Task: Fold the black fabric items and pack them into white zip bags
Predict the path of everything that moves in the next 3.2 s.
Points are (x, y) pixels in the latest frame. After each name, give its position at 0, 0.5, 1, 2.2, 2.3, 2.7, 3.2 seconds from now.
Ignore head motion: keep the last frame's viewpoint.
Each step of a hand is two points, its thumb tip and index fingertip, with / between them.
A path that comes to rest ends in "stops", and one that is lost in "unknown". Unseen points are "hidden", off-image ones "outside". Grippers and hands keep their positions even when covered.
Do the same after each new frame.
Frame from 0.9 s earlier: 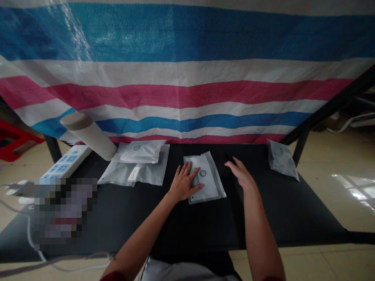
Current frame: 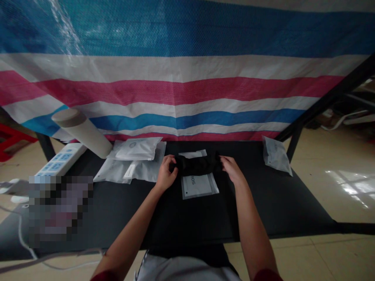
left hand: (176, 168)/(177, 162) (179, 169)/(181, 165) (193, 175)/(190, 169) (193, 182)/(189, 164) (193, 181)/(188, 164) (192, 181)/(188, 164) (186, 177)/(183, 162)
right hand: (219, 158)/(215, 158) (214, 160)/(214, 160) (221, 150)/(217, 157) (213, 164)/(218, 159) (213, 164)/(218, 159) (219, 158)/(219, 156) (224, 157)/(222, 157)

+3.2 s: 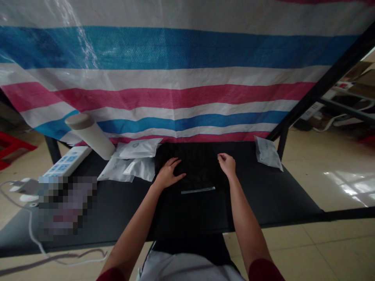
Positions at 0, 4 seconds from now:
left hand: (184, 174)/(181, 161) (170, 193)/(169, 182)
right hand: (219, 156)/(218, 156) (225, 157)/(230, 152)

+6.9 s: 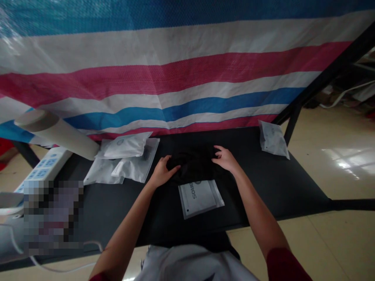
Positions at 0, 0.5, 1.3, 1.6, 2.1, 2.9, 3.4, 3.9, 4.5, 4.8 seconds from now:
white zip bag with logo: (199, 193) (199, 193) (199, 193) (199, 193) (199, 193) (199, 193) (199, 193) (199, 193) (191, 177) (186, 174)
black fabric item: (194, 165) (194, 170) (196, 174) (198, 173) (187, 169) (186, 163) (191, 164) (187, 163) (197, 158) (199, 160)
left hand: (178, 166)/(174, 160) (169, 172)/(172, 175) (174, 188)/(179, 182) (176, 187)/(183, 185) (192, 191)/(188, 175) (190, 181)/(190, 172) (191, 166)/(188, 163) (184, 165)/(179, 154) (181, 175)/(176, 168) (183, 170)/(182, 167)
right hand: (212, 161)/(212, 148) (217, 162)/(216, 163) (225, 165)/(222, 167) (226, 167)/(220, 168) (194, 191)/(184, 172) (191, 179)/(187, 172) (194, 169)/(195, 158) (190, 169)/(190, 160) (199, 159)/(199, 154) (201, 163)/(200, 153)

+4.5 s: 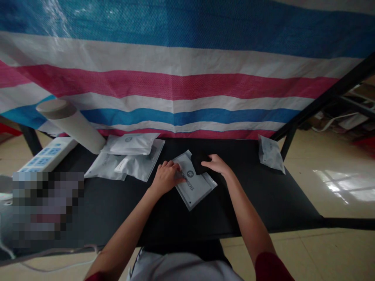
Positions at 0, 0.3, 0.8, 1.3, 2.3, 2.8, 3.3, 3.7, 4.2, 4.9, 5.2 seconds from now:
white zip bag with logo: (193, 180) (189, 176) (185, 169) (180, 166) (186, 158) (182, 156) (181, 163) (182, 158) (182, 158) (177, 164) (181, 169)
black fabric item: (200, 162) (202, 165) (217, 156) (215, 156) hidden (195, 169) hidden hidden hidden hidden hidden
left hand: (183, 178)/(179, 171) (187, 173)/(185, 170) (202, 191)/(191, 170) (196, 188)/(188, 174) (186, 169)/(187, 170) (188, 171)/(189, 171) (191, 174)/(192, 174) (195, 183)/(197, 174) (194, 172)/(195, 172) (195, 174)/(195, 174) (200, 180)/(202, 181)
right hand: (201, 164)/(201, 160) (203, 168)/(202, 159) (217, 154)/(215, 147) (215, 156)/(212, 150) unknown

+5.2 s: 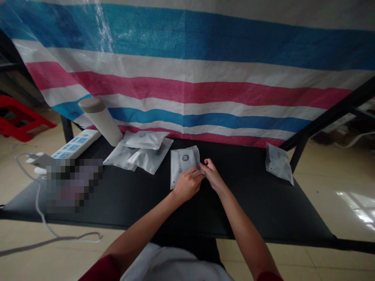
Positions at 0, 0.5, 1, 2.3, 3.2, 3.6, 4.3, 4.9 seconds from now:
white zip bag with logo: (185, 165) (171, 211) (121, 215) (126, 190) stops
white zip bag with logo: (279, 163) (279, 163) (279, 163) hidden (193, 198) (194, 208) (190, 185) (196, 175)
left hand: (202, 178)/(204, 180) (176, 246)/(176, 257) (107, 261)/(123, 248) (151, 208)/(149, 191) (191, 165)/(190, 163) (192, 169)/(194, 164) (194, 155)/(195, 153) (196, 171)/(192, 158)
right hand: (199, 163)/(205, 164) (194, 168)/(196, 169) (192, 170)/(193, 172) unknown

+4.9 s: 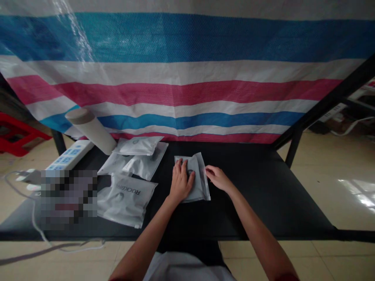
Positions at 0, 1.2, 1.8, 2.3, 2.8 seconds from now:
white zip bag with logo: (193, 177) (194, 181) (192, 185) stops
black fabric item: hidden (202, 167) (196, 171) (193, 169) (203, 175)
left hand: (193, 173)/(188, 161) (192, 173)/(185, 159) (191, 169)/(189, 164) (177, 164)/(174, 157) (195, 180)/(194, 183)
right hand: (204, 170)/(202, 172) (212, 159)/(209, 159) (201, 173)/(202, 158) (219, 162)/(216, 161) (230, 157)/(224, 161)

